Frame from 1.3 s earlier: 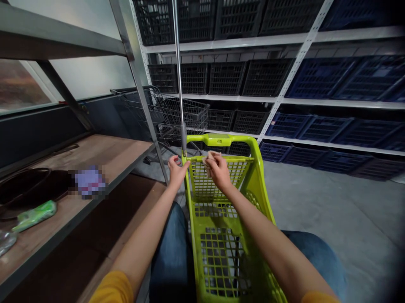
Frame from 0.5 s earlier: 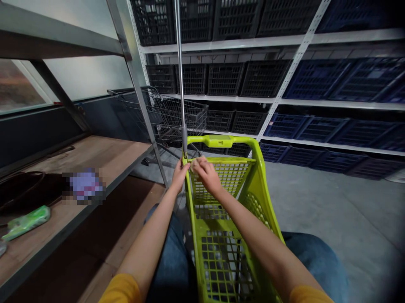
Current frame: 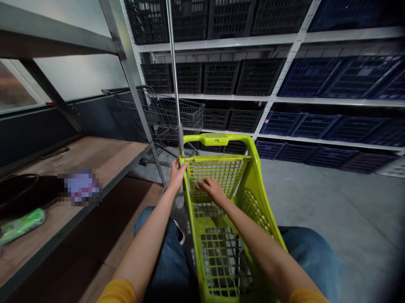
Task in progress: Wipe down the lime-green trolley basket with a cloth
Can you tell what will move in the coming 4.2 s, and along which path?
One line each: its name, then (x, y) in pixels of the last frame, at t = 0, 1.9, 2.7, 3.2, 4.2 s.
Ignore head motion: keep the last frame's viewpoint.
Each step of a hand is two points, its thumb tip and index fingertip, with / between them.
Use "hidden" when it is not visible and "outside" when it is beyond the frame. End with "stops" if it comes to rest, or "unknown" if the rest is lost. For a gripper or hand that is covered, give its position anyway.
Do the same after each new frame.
small beige cloth: (199, 185) hidden (233, 166) (232, 183) (215, 178)

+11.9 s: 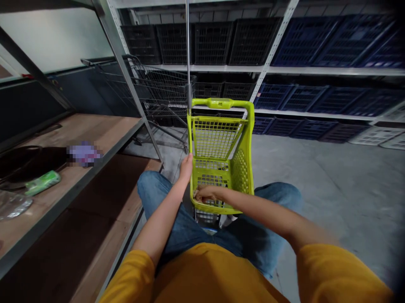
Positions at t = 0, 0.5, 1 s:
small beige cloth: (198, 194) (200, 198) (202, 161)
right hand: (197, 201)/(196, 198) (206, 207)/(202, 205) (204, 166)/(202, 160)

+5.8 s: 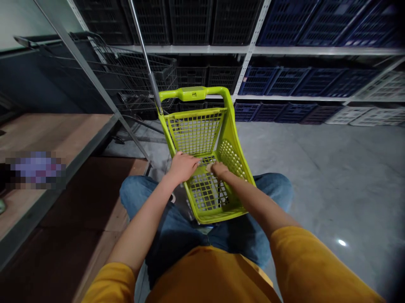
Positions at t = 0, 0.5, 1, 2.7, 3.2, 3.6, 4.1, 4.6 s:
small beige cloth: (210, 167) (205, 183) (200, 171) (199, 165) (209, 167) (199, 212) (211, 167) (213, 127)
left hand: (198, 163)/(200, 162) (192, 163)/(196, 163) (189, 157)/(194, 156) (187, 152)/(188, 155) (186, 152)/(188, 155) (185, 154)/(187, 157) (192, 156)/(188, 163) (204, 169)/(196, 178)
right hand: (212, 180)/(209, 175) (204, 183)/(201, 179) (204, 176)/(202, 170) (191, 175)/(188, 175) (206, 174)/(206, 172) (206, 213)/(197, 213) (214, 173)/(210, 174) (215, 139)/(211, 138)

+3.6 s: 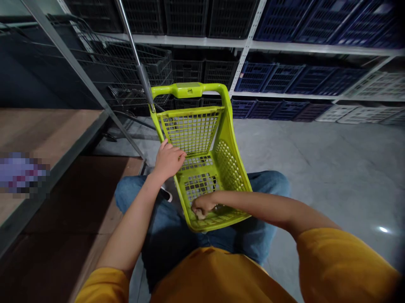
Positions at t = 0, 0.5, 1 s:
small beige cloth: (199, 212) (210, 166) (212, 125)
left hand: (184, 154)/(186, 157) (192, 156)/(187, 163) (204, 169)/(196, 179)
right hand: (205, 213)/(196, 213) (213, 172)/(209, 173) (213, 137)/(209, 137)

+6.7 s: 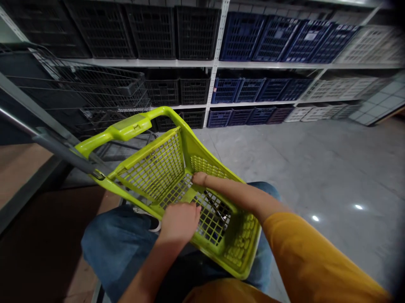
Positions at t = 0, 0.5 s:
small beige cloth: (193, 178) (229, 211)
right hand: (197, 183)/(196, 184) (238, 215)/(235, 216)

